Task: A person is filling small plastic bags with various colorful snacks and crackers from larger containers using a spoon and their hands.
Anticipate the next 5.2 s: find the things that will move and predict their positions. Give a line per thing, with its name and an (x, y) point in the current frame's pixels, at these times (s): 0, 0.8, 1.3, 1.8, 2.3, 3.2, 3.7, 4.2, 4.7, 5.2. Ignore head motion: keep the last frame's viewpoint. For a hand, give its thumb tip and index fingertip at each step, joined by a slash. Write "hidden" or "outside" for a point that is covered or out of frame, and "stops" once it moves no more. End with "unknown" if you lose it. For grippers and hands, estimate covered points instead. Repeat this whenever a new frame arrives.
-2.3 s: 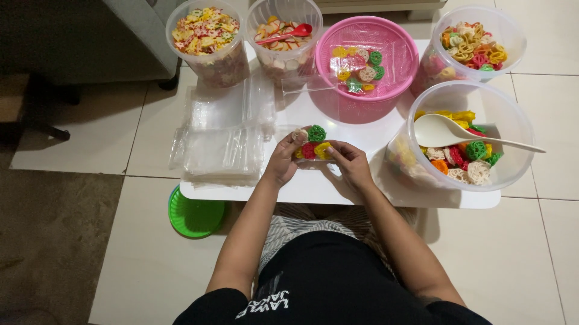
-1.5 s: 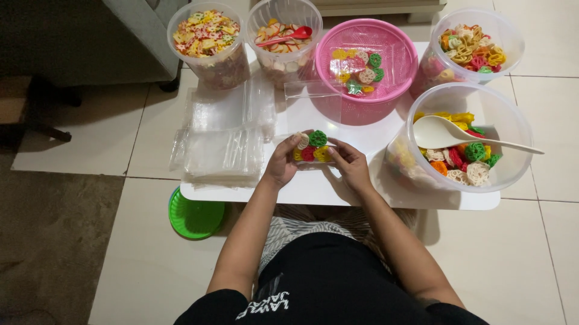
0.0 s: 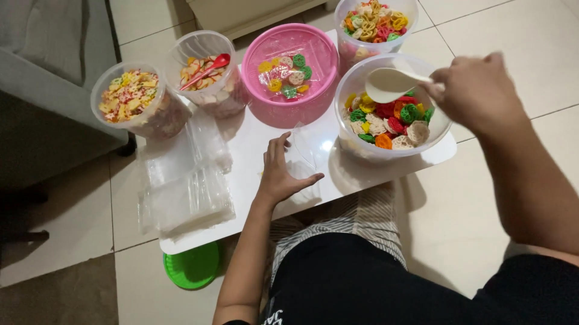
clear plastic bag of colorful crackers: (297, 164) (299, 164) (299, 163) (299, 161) (299, 163) (294, 162) (293, 161) (291, 162) (290, 161) (285, 161)
large white plastic spoon: (401, 85) (393, 101) (384, 116) (359, 103) (341, 105) (380, 102) (372, 108) (378, 107) (380, 118) (387, 124)
yellow wheel cracker: hidden (357, 119) (357, 123) (332, 111) (303, 133) (287, 167) (287, 167) (284, 166) (283, 165) (279, 165)
left hand: (321, 176)/(291, 133) (323, 176)/(289, 133) (322, 173)/(286, 132) (321, 170)/(286, 131) (320, 167)/(285, 132) (317, 166)/(282, 133) (316, 166)/(281, 133) (314, 165)/(279, 132) (314, 164)/(277, 130) (307, 160)/(271, 130)
right hand: (418, 83)/(429, 88) (414, 99)/(414, 101) (402, 112)/(398, 108) (387, 104)/(388, 101) (358, 106)/(367, 108) (394, 101)/(401, 104) (387, 110)/(405, 122) (393, 105)/(400, 110) (389, 117)/(396, 120) (398, 120)/(406, 126)

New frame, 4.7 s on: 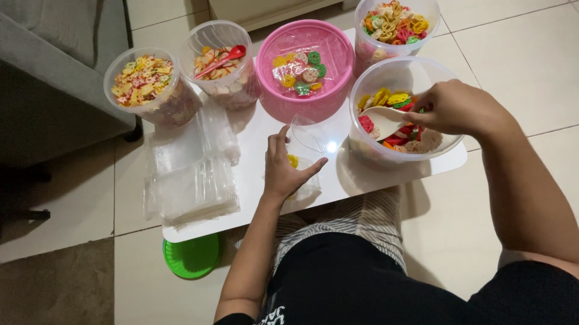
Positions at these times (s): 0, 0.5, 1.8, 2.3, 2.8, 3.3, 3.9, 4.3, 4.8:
large white plastic spoon: (394, 120) (402, 126) (362, 96) (397, 105) (383, 115) (371, 111) (376, 114) (372, 118) (374, 119)
yellow wheel cracker: (292, 161) (289, 161) (290, 159) (295, 162) (290, 158) (286, 156) stops
left hand: (324, 161)/(290, 125) (318, 156)/(283, 124) (328, 165)/(284, 123) (332, 167)/(290, 125) (324, 161)/(285, 122) (320, 159)/(280, 121) stops
right hand: (404, 119)/(410, 123) (413, 123)/(420, 130) (381, 98)/(387, 100) (409, 106)/(421, 111) (395, 116)/(405, 121) (385, 118)/(390, 114) (393, 117)/(398, 112) (383, 122)/(386, 117) (383, 122)/(391, 118)

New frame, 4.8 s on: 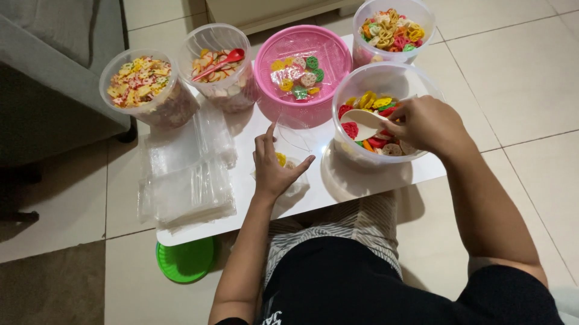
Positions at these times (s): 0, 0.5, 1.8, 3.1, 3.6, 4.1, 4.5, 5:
clear plastic bag of colorful crackers: (289, 157) (288, 158) (287, 160) (290, 158) (277, 159) (270, 160) (271, 155) (272, 154)
large white plastic spoon: (373, 124) (378, 107) (371, 126) (339, 120) (376, 109) (382, 112) stops
red wheel cracker: (349, 130) (353, 114) (289, 156) (291, 155) (275, 149) (260, 144) (261, 139) (262, 138)
left hand: (314, 161)/(275, 124) (311, 160)/(274, 124) (312, 163)/(273, 123) (320, 166)/(278, 121) (295, 150)/(253, 126) (281, 138)/(237, 133) (270, 162)/(262, 148) (266, 163)/(266, 151)
right hand: (381, 127)/(389, 123) (394, 112)/(396, 113) (380, 128)/(392, 135) (355, 124)/(363, 129) (391, 117)/(395, 116) (290, 202)/(289, 163) (278, 180)/(275, 162) (280, 182)/(275, 162)

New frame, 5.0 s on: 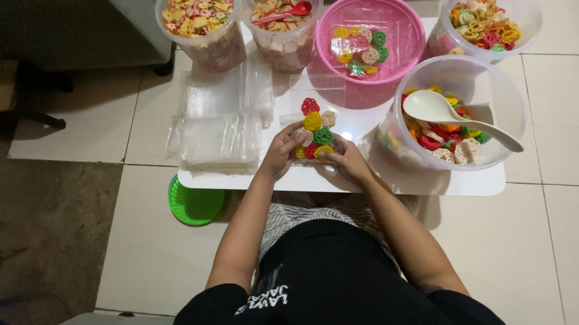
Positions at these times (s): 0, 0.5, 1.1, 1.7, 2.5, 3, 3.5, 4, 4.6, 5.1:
red wheel cracker: (309, 107) (310, 107) (311, 107) (311, 107) (320, 101) (320, 100) (320, 100) (320, 101) (315, 107) (313, 125)
left hand: (307, 134)/(309, 121) (305, 141)/(309, 125) (305, 141)/(309, 125) (299, 148)/(307, 126) (316, 142)/(315, 132) (310, 131)/(315, 129) (310, 132)/(315, 130) (310, 133)/(315, 130) (332, 140)/(293, 109) (343, 139)/(307, 100)
right hand: (315, 156)/(314, 135) (316, 155)/(315, 132) (316, 154)/(315, 132) (316, 155)/(315, 132) (317, 149)/(320, 130) (317, 148)/(322, 129) (320, 146)/(322, 129) (320, 146)/(322, 129) (319, 156)/(320, 139) (352, 191)/(342, 176)

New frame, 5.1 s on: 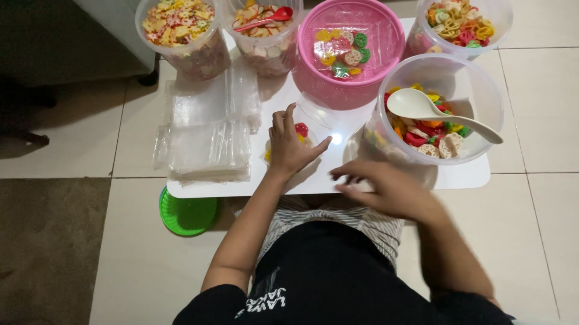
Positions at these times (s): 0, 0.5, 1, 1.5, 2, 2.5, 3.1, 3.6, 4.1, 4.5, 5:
clear plastic bag of colorful crackers: (299, 138) (305, 143) (309, 142) (308, 140) (307, 141) (307, 141) (307, 142) (320, 143) stops
large white plastic spoon: (430, 110) (427, 104) (419, 100) (421, 122) (434, 128) (438, 136) (443, 112) (402, 105) (445, 86) (421, 119) (435, 109)
red wheel cracker: (301, 129) (304, 139) (306, 136) (305, 135) (304, 136) (302, 135) (304, 137) (318, 138) (314, 139) stops
red wheel cracker: hidden hidden hidden hidden hidden (420, 150) (411, 113) (368, 109) (330, 141) stops
orange wheel cracker: hidden hidden hidden hidden hidden hidden (402, 128) (402, 128) (402, 128) (398, 124) (406, 111)
left hand: (331, 141)/(294, 104) (333, 153)/(305, 105) (334, 153)/(308, 104) (334, 152)/(305, 102) (333, 152)/(305, 103) (332, 152)/(304, 102) (335, 152)/(308, 104) (351, 163)/(324, 99) (346, 158)/(320, 100) stops
right hand: (342, 193)/(331, 178) (441, 108)/(444, 124) (427, 101)/(447, 119) (431, 122)/(446, 137) (453, 134)/(470, 135) (454, 136)/(473, 142) (461, 113)/(475, 134) (420, 113)/(426, 121) (465, 96)/(486, 101) (436, 118)/(447, 126) (457, 111)/(462, 123)

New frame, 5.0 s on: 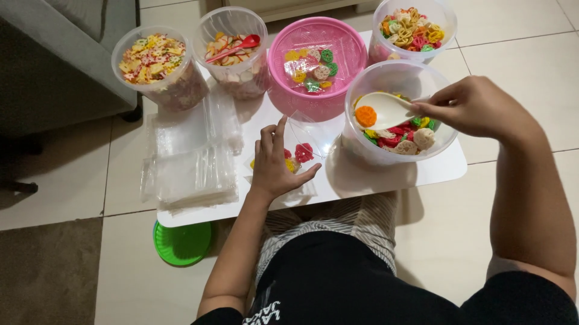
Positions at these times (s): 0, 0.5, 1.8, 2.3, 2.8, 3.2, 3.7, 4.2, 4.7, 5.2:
clear plastic bag of colorful crackers: (294, 157) (307, 162) (298, 160) (296, 159) (299, 157) (298, 158) (283, 156) (277, 155) (278, 154) (289, 157)
large white plastic spoon: (394, 110) (347, 124) (379, 116) (391, 117) (375, 114) (369, 105) (382, 120) (392, 119) stops
large clear tub of wheel crackers: (400, 116) (400, 116) (400, 116) (400, 116) (400, 116) (400, 116) (400, 116) (399, 117) (416, 117) (416, 117)
red wheel cracker: (287, 153) (300, 160) hidden hidden hidden hidden hidden hidden hidden hidden
orange wheel cracker: (365, 116) (322, 131) (298, 149) (295, 148) (301, 146) (301, 150) (282, 146) (273, 146) (276, 145) (285, 144)
white wheel cracker: hidden hidden hidden (364, 124) (345, 126) (314, 156) (297, 148) (288, 145) (290, 144) (302, 138)
left hand: (319, 168)/(286, 117) (333, 175)/(302, 119) (326, 170)/(293, 122) (323, 169)/(289, 121) (328, 171)/(298, 116) (328, 170)/(296, 116) (313, 158)/(269, 116) (305, 153)/(257, 121) (306, 153)/(260, 121) (296, 160)/(290, 143)
right hand: (412, 110)/(421, 120) (359, 128)/(371, 130) (393, 125)/(396, 124) (403, 119)/(407, 122) (393, 118)/(404, 123) (385, 111)/(398, 111) (397, 114)/(405, 109) (312, 147)/(341, 114) (322, 144)/(322, 128) (299, 138)/(298, 124)

